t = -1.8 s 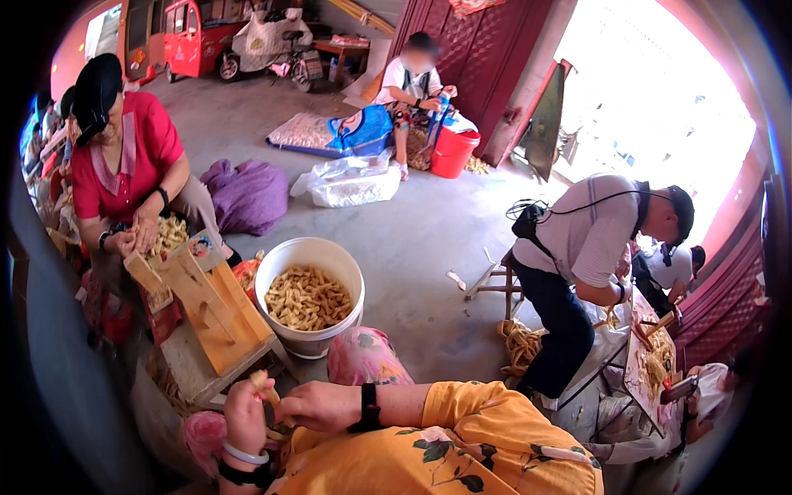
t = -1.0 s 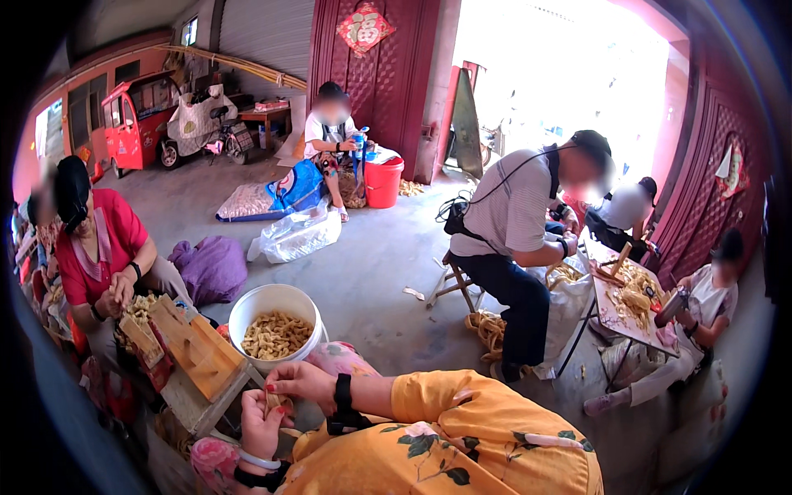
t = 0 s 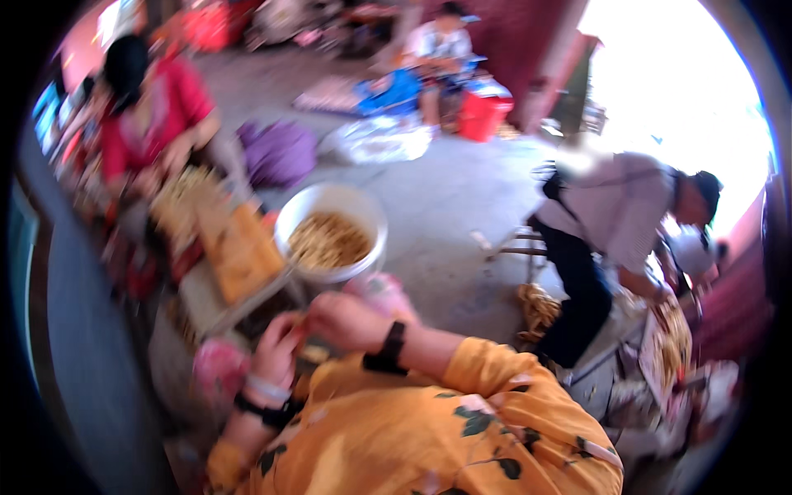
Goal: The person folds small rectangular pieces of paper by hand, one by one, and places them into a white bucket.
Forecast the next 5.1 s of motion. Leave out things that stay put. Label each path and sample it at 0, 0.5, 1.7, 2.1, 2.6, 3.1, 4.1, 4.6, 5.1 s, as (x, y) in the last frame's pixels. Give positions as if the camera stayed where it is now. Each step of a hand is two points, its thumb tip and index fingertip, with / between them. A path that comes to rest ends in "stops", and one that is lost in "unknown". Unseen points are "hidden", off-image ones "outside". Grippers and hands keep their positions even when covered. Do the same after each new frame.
short tan paper strip: (301, 327) (291, 331) (240, 275) (301, 331) (314, 357) (303, 333) (298, 328) (296, 315) (285, 312)
left hand: (299, 328)/(300, 315) (267, 315)/(272, 313) (241, 282)/(236, 288) (287, 326)/(283, 286) (311, 344)/(306, 330) (290, 329)/(283, 324) (300, 340)/(296, 325) (294, 327)/(288, 318) (273, 312)/(276, 309)
right hand: (313, 329)/(312, 323) (316, 330)/(320, 331) (288, 252)/(283, 244) (301, 313)/(287, 306) (307, 337)/(311, 331) (320, 284)/(312, 262) (294, 317)/(290, 315) (306, 312)/(291, 299) (296, 328)/(302, 325)

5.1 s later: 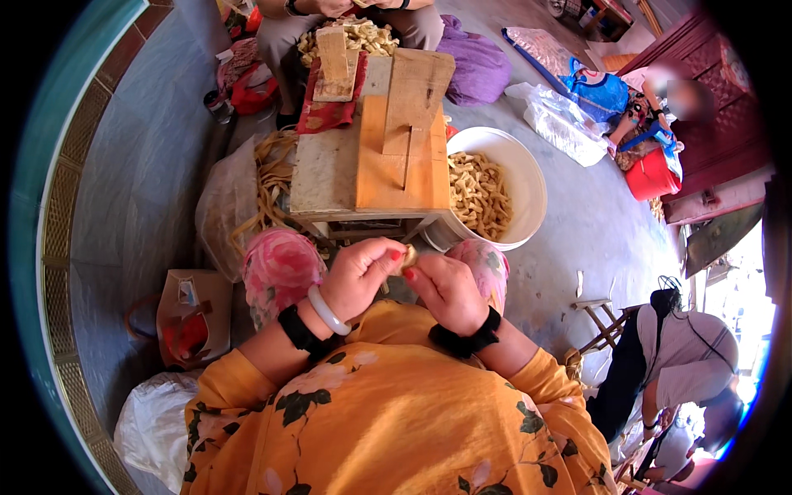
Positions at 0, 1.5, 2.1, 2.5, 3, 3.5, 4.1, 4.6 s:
short tan paper strip: (407, 256) (406, 250) (411, 284) (414, 276) (400, 257) (409, 254) (393, 259) (393, 177)
left hand: (395, 248)/(399, 245) (396, 250)/(395, 262) (412, 295)/(415, 289) (406, 276)/(409, 264) (397, 267)/(398, 262) (399, 260)/(404, 258) (385, 229)/(388, 230) (380, 170)/(374, 177)
right hand: (409, 281)/(415, 280) (431, 251)/(424, 239) (417, 271)/(419, 265) (416, 284)/(409, 269) (409, 276)/(410, 257) (408, 272)/(419, 279) (416, 271)/(423, 267) (437, 182)/(438, 175)

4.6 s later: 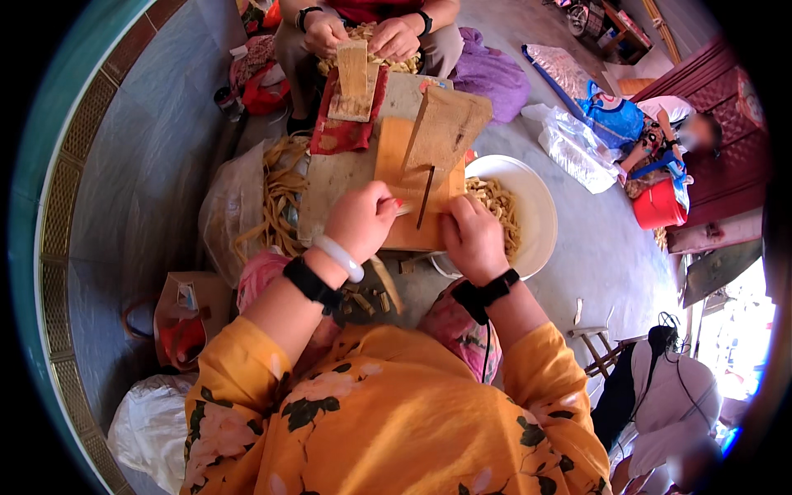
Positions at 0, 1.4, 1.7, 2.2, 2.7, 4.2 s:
short tan paper strip: (406, 208) (423, 321) (419, 306) (423, 289) (406, 311) (371, 286)
left hand: (393, 200)/(386, 206) (415, 317)/(424, 302) (413, 304)/(416, 293) (414, 299)/(419, 290) (394, 273)/(396, 268) (373, 281)/(382, 275)
right hand: (451, 217)/(453, 210) (431, 296)/(425, 297) (419, 314)/(423, 291) (423, 306)/(427, 300) (413, 320)/(421, 312) (524, 253)/(524, 236)

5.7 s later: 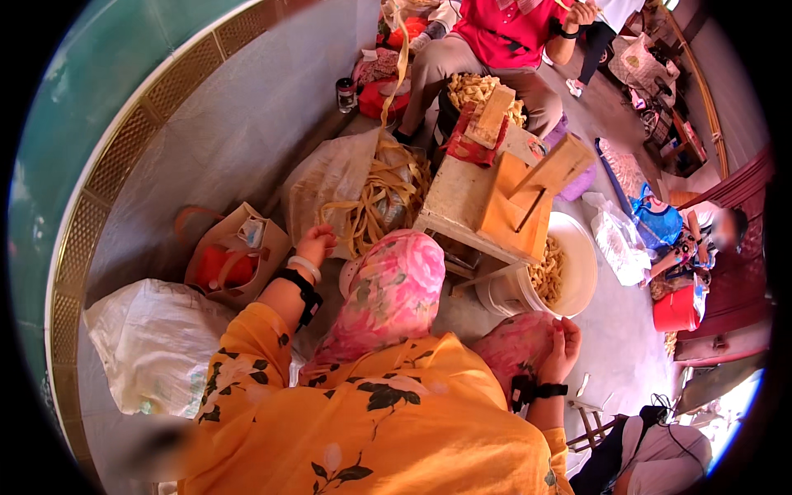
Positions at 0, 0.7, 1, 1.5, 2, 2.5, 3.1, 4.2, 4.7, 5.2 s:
long tan paper strip: hidden (370, 234) (372, 140) (519, 204) (492, 316) (488, 320) (505, 303) (493, 320) (490, 294) (482, 304)
left hand: (330, 234)/(331, 225) (373, 240)/(367, 236) (372, 159)/(376, 171) (512, 242)/(514, 264) (484, 318)/(488, 309) (477, 319)/(471, 327) (495, 311)/(516, 303) (487, 320)/(500, 308) (486, 298)/(489, 294) (482, 270)/(484, 267)
right hand: (559, 330)/(563, 319) (571, 355)/(576, 351) (561, 343)/(567, 336) (502, 344)/(523, 304) (505, 323)/(507, 315) (506, 332)/(505, 319) (483, 352)/(488, 339) (495, 308)/(492, 306) (486, 315)/(493, 301) (500, 307)/(500, 310)

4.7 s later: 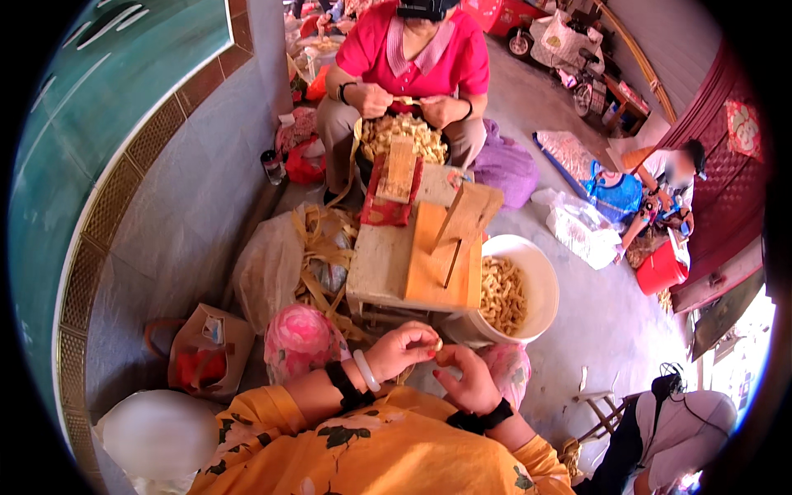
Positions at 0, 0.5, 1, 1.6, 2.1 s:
long tan paper strip: (437, 345) (425, 362) (428, 337) (425, 278) (447, 284)
left hand: (433, 351)/(436, 345) (419, 329)/(420, 325) (412, 328)/(411, 335) (417, 277)/(412, 283) (443, 285)/(448, 286)
right hand: (438, 366)/(441, 351) (443, 362)/(445, 363) (454, 344)/(456, 336) (486, 288)/(488, 275) (399, 353)/(389, 349)

